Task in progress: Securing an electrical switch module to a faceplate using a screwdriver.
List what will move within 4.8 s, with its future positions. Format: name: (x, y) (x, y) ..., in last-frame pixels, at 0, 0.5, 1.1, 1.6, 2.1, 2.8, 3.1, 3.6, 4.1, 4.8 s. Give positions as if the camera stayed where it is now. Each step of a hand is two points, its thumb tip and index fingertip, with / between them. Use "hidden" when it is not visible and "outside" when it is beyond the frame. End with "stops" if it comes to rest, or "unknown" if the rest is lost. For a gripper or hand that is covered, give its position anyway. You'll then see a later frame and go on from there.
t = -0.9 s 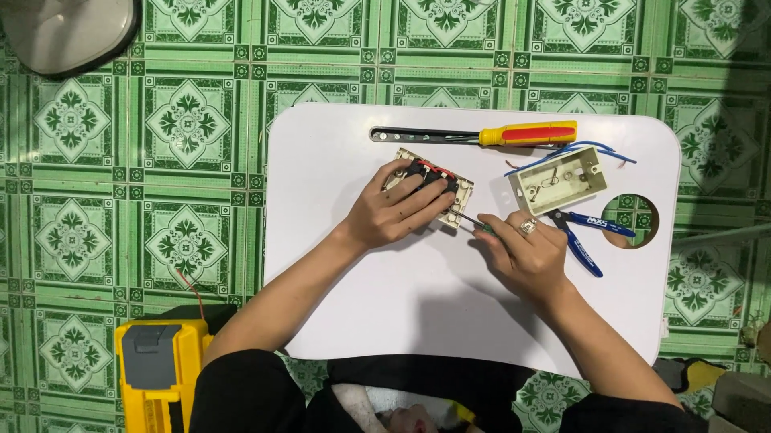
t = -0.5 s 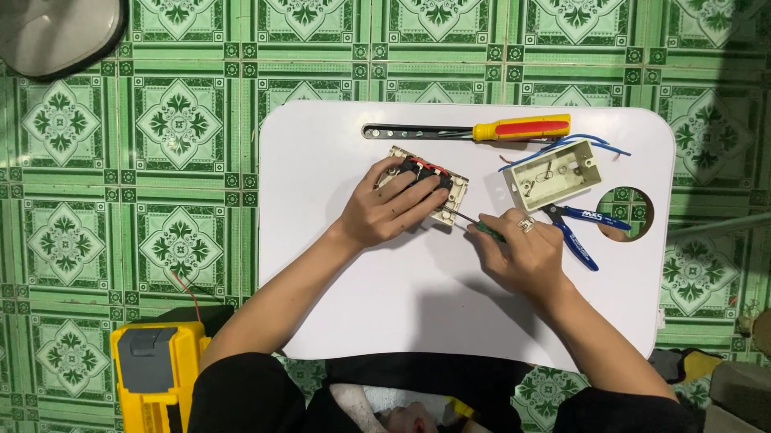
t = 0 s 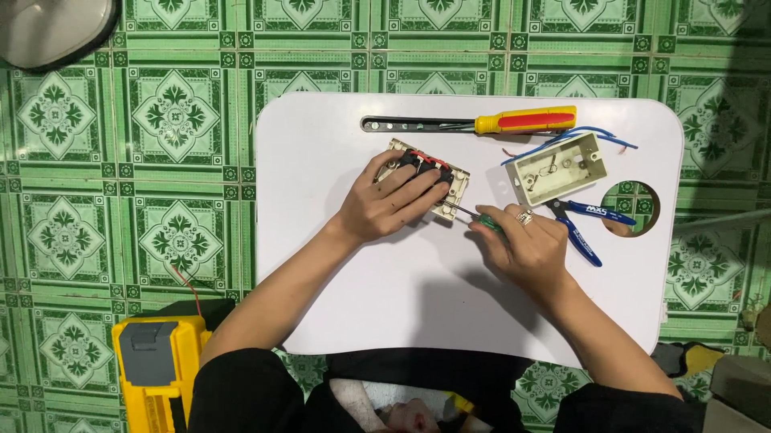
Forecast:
right hand: (471, 224)/(482, 211) (474, 223)/(473, 217) (471, 218)/(468, 217) (470, 217)/(474, 214) (471, 214)/(474, 210) (475, 216)/(471, 211) (470, 219)/(462, 217) (480, 216)/(478, 213) (472, 221)/(468, 224) (475, 215)/(471, 215)

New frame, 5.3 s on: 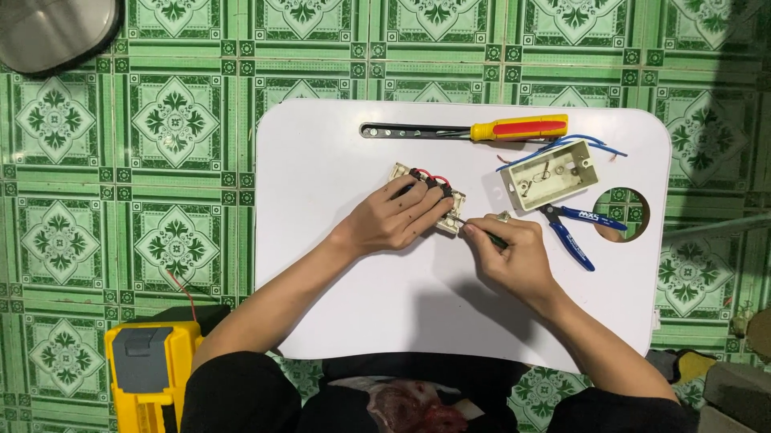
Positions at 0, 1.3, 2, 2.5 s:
left hand: (443, 211)/(448, 202) (565, 424)/(662, 382) outside (476, 328)/(536, 358)
right hand: (466, 227)/(458, 231) (383, 320)/(407, 318) (364, 319)/(324, 325) (458, 307)/(452, 310)

